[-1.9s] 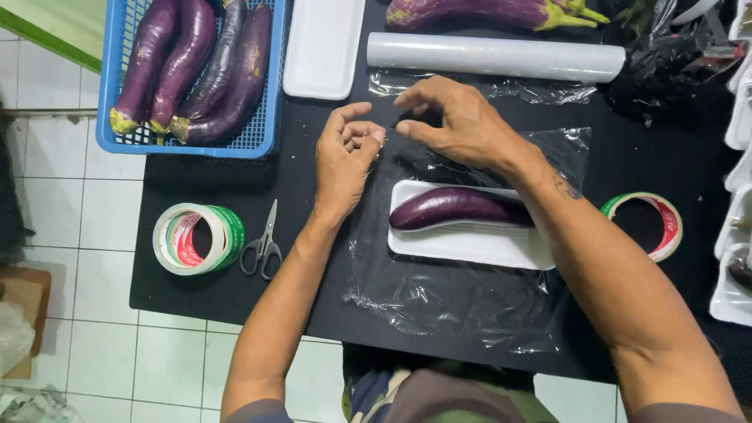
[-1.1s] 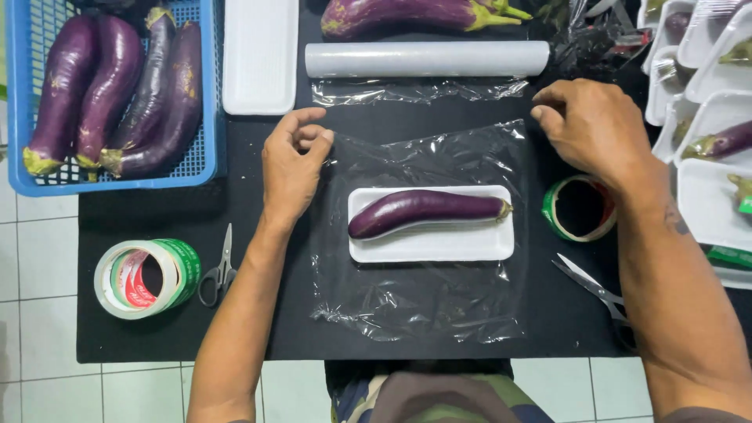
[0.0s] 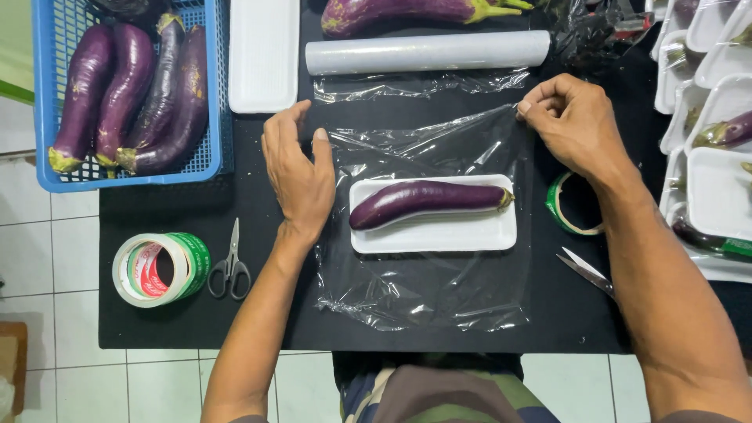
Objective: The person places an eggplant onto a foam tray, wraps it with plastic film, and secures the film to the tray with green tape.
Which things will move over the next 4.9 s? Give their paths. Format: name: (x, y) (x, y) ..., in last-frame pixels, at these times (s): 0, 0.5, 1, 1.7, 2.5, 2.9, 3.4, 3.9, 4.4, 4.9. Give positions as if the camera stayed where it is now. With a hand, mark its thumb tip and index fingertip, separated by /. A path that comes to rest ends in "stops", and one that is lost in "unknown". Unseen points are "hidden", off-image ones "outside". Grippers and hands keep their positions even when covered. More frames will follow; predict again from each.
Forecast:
left hand: (316, 133)/(308, 106) (430, 215)/(419, 174) (421, 213)/(420, 176) (423, 211)/(421, 176) (416, 218)/(421, 176) (370, 164)/(367, 138) (319, 126)/(322, 99) (357, 181)/(356, 160) (385, 242)/(370, 210) (401, 268)/(390, 186)
right hand: (522, 105)/(524, 112) (428, 135)/(437, 127) (409, 133)/(424, 137) (390, 133)/(399, 138) (376, 125)/(390, 129) (445, 98)/(473, 115) (515, 120)/(516, 118) (491, 198)/(486, 171) (480, 211)/(480, 188) (480, 257)/(477, 175)

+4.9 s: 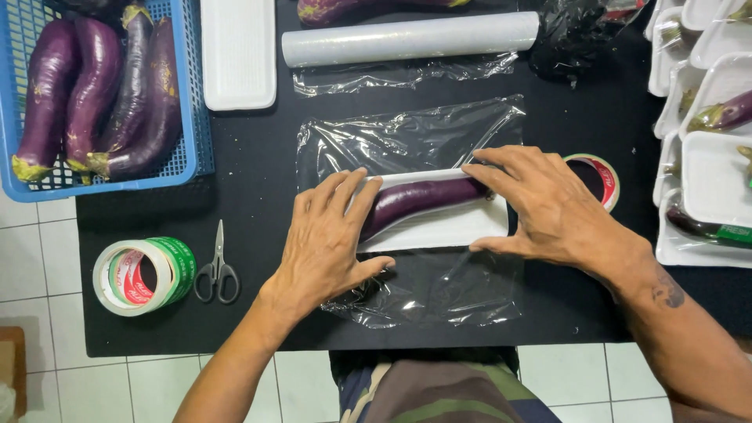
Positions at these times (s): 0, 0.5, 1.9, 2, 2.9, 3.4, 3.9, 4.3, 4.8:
long purple eggplant: (423, 197) (428, 174) (415, 160) stops
white foam tray: (428, 216) (435, 195) (420, 176) stops
left hand: (391, 264)/(377, 181) (385, 235)/(384, 154) (323, 122)/(325, 107) (319, 114)/(325, 119) (342, 117)/(347, 121) (341, 116)/(343, 122) (326, 125)/(336, 138) (334, 141)/(342, 152) (334, 143)/(362, 150)
right hand: (471, 251)/(467, 167) (476, 229)/(467, 149) (496, 108)/(502, 104) (502, 103)/(504, 103) (463, 103)/(459, 112) (469, 102)/(466, 102) (478, 120)/(476, 122) (504, 119)/(479, 127) (510, 133)/(485, 135)

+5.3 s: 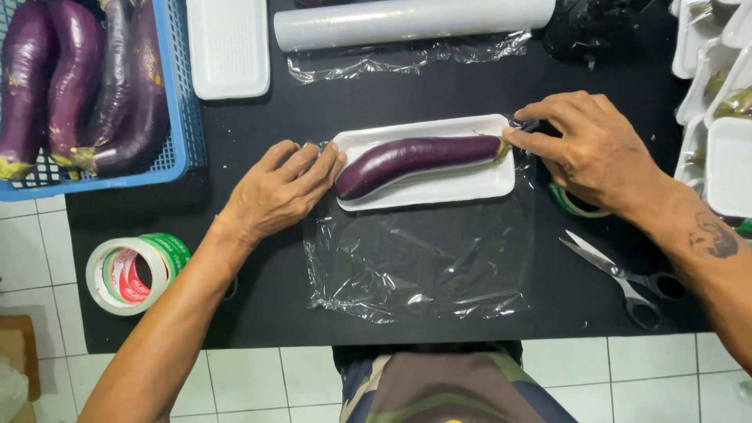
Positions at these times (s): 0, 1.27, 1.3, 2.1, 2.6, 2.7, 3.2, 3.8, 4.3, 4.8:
clear plastic film sheet: (418, 226) (433, 238) (435, 239) (440, 126) (433, 125) (428, 125) (417, 138) stops
left hand: (326, 170)/(344, 155) (325, 314)/(325, 319) (324, 312)/(323, 318) (397, 77)/(396, 58) (443, 73)/(431, 84) (418, 70)/(412, 74) (314, 187)/(317, 184) (300, 182)/(319, 162) (317, 209)/(320, 170) (300, 208)/(296, 181)
right hand: (559, 141)/(511, 134) (597, 307)/(591, 295) (608, 301)/(597, 289) (562, 50)/(567, 55) (459, 109)/(461, 61) (460, 94)/(466, 95) (460, 92)/(468, 101) (467, 95)/(473, 105) stops

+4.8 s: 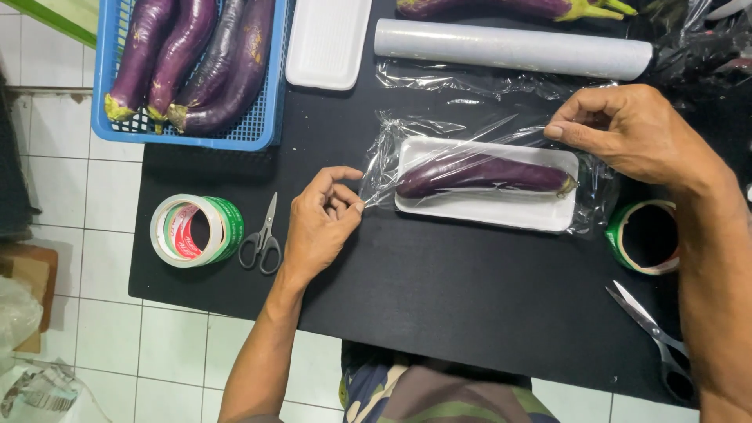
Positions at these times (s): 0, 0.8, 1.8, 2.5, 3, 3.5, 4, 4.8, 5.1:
white foam tray: (486, 190) (486, 190) (486, 190) (486, 190) (486, 190) (486, 190) (486, 190) (494, 242) (485, 254)
clear plastic film sheet: (488, 167) (486, 165) (505, 165) (503, 163) (486, 155) (488, 151) (488, 154) (501, 247) (491, 258)
left hand: (359, 206)/(361, 180) (348, 181)/(341, 166) (558, 120)/(554, 123) (551, 129)/(533, 117) (433, 133)/(413, 136) (435, 104)/(405, 115) (430, 121)/(415, 138) (411, 235)/(407, 242) (409, 248)/(404, 258)
right hand: (547, 131)/(550, 139) (547, 133)/(550, 139) (599, 243)/(603, 207) (542, 146)/(542, 127) (558, 136)/(564, 141) (561, 136)/(564, 148) (561, 131)/(565, 144) (604, 263)/(604, 253) (580, 275)/(578, 281)

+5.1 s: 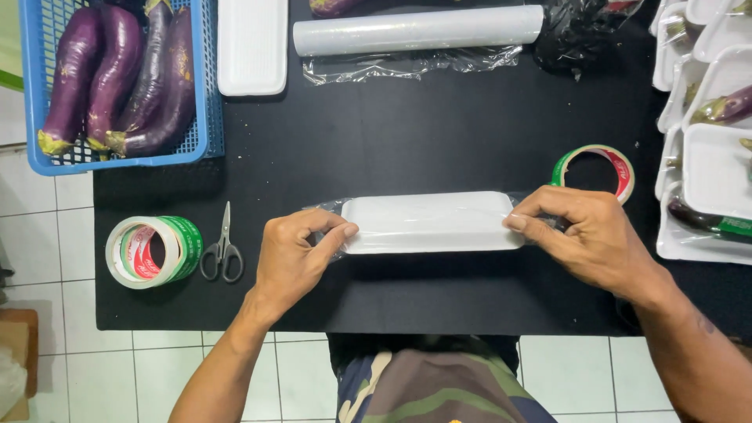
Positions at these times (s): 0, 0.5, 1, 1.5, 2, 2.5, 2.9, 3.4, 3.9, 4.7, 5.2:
long purple eggplant: hidden hidden hidden hidden (415, 219) (421, 211) (429, 220) (422, 223) (379, 171) (402, 260) (420, 258)
white foam tray: (429, 222) (429, 227) (429, 230) (465, 217) (432, 217) (435, 210) (441, 219) (437, 220) (377, 152) (398, 258) (416, 257)
clear plastic film sheet: (429, 222) (429, 226) (421, 230) (484, 209) (427, 209) (427, 205) (433, 219) (429, 223) (391, 174) (418, 256) (437, 243)
left hand: (352, 227)/(350, 237) (357, 242)/(342, 249) (468, 278)/(475, 225) (477, 242)/(509, 187) (421, 178)/(451, 154) (449, 224)/(459, 145) (452, 244)/(466, 174) (453, 230)/(445, 138) (380, 122)/(347, 115) (308, 189)/(425, 208) (404, 248)/(452, 218)
right hand: (511, 223)/(512, 230) (502, 225)/(529, 246) (502, 223)/(539, 238) (567, 150)/(580, 164) (499, 117)/(504, 102) (469, 106)/(479, 114) (453, 128)/(475, 151) (437, 167)/(439, 162) (442, 166)/(421, 163) (419, 209)/(411, 211) (545, 161)/(546, 135)

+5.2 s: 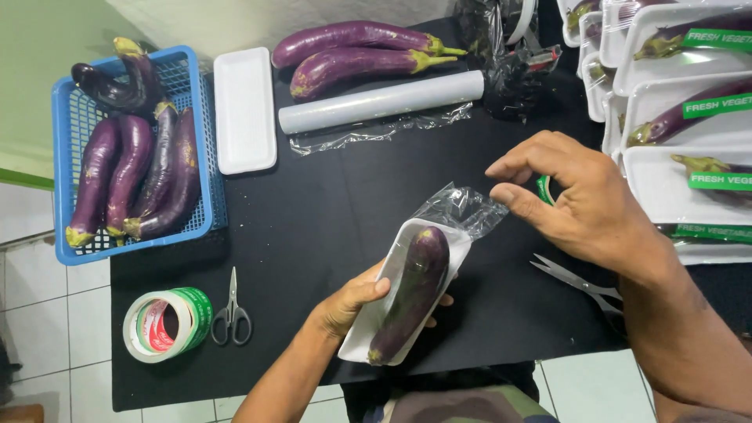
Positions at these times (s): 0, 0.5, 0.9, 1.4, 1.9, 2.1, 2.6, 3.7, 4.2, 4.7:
long purple eggplant: (415, 294) (422, 295) (435, 302) (419, 292) (410, 292) (401, 279) (401, 262) hidden hidden hidden
white foam tray: (407, 293) (420, 296) (435, 305) (419, 298) (411, 297) (404, 282) (409, 269) (413, 228) (423, 227) (423, 227)
clear plastic film sheet: (421, 276) (426, 285) (442, 289) (419, 297) (412, 295) (404, 281) (407, 265) (413, 228) (423, 227) (423, 227)
left hand: (389, 284)/(434, 253) (429, 307)/(441, 247) (454, 331)/(458, 260) (434, 313)/(377, 209) (427, 310)/(407, 248) (420, 288)/(398, 244) (402, 264)/(395, 225) (370, 210)/(354, 175) (420, 233)/(370, 178) (417, 230)/(371, 178)
right hand: (494, 194)/(491, 173) (442, 204)/(449, 218) (437, 205)/(446, 217) (400, 243)/(420, 257) (399, 233)/(394, 234) (450, 216)/(421, 228) (443, 285)/(383, 266) (423, 245)/(434, 190) (532, 28)/(535, 43) (540, 68)/(543, 82)

